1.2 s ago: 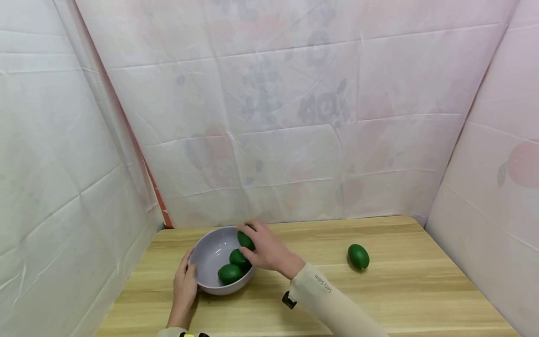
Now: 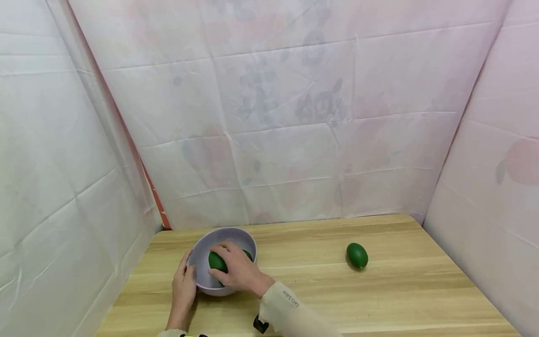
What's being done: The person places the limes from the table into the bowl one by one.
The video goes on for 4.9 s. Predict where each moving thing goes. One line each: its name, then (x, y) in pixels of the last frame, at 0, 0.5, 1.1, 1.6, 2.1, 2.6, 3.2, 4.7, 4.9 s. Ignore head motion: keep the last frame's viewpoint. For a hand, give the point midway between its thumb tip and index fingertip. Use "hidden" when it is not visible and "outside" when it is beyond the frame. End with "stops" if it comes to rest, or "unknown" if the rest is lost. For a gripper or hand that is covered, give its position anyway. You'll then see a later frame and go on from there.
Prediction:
green lime: (218, 262) (214, 266) (211, 272) (213, 273) (214, 274) (211, 279) stops
right hand: (214, 263) (211, 267) (207, 274) (210, 273) (211, 275) (213, 278) (213, 276) (261, 229) (275, 224)

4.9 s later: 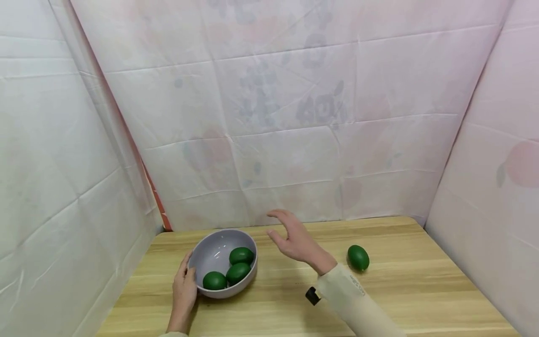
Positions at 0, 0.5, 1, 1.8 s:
right hand: (275, 225) (320, 218) (345, 224) (356, 244)

